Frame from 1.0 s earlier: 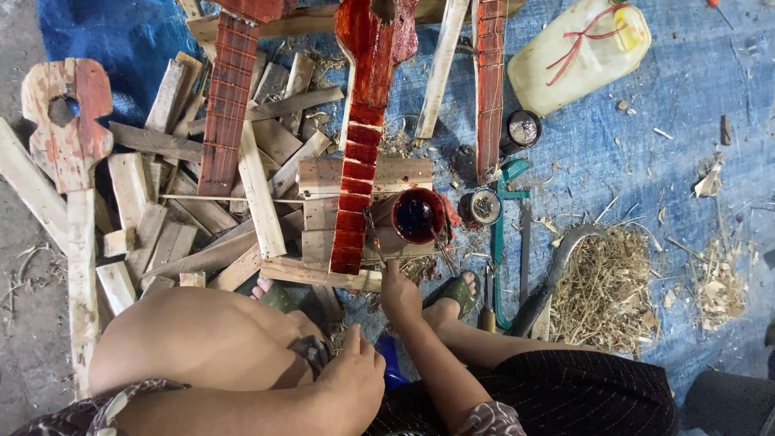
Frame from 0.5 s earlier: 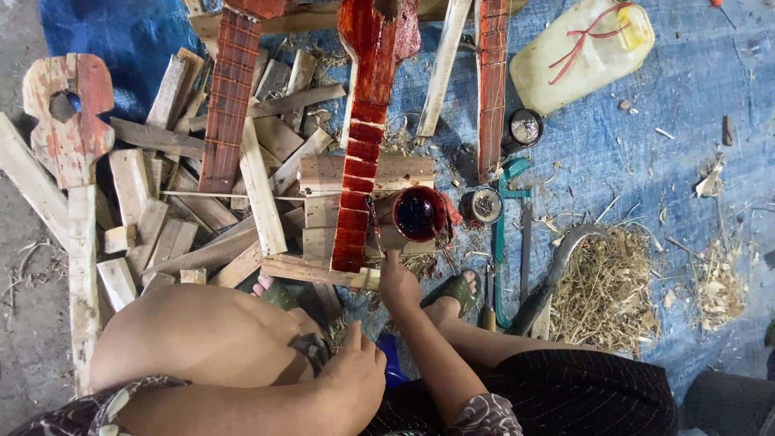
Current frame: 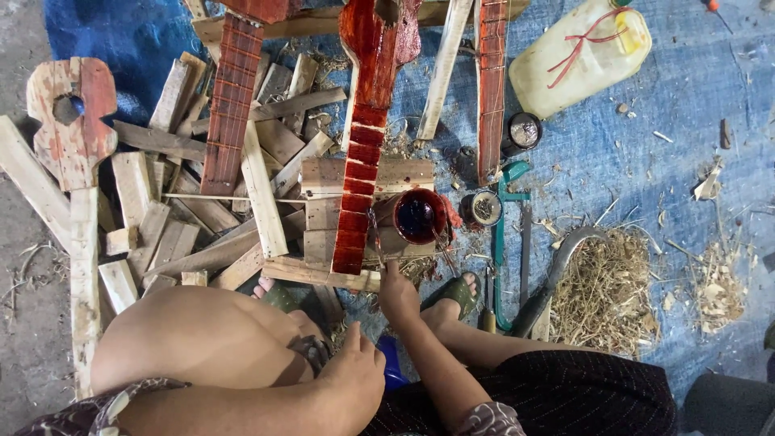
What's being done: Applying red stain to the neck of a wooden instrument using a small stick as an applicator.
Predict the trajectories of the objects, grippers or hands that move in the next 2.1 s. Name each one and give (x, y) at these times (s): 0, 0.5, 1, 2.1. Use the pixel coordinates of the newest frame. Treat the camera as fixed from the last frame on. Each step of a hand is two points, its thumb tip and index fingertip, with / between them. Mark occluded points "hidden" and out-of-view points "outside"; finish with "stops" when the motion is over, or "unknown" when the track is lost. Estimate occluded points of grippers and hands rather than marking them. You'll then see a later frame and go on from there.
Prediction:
small thin applicator stick: (377, 240) (377, 239) (360, 231) (386, 248)
left hand: (362, 410)/(370, 375) (364, 413)/(371, 375) (372, 395)/(374, 370) (367, 388)/(370, 364)

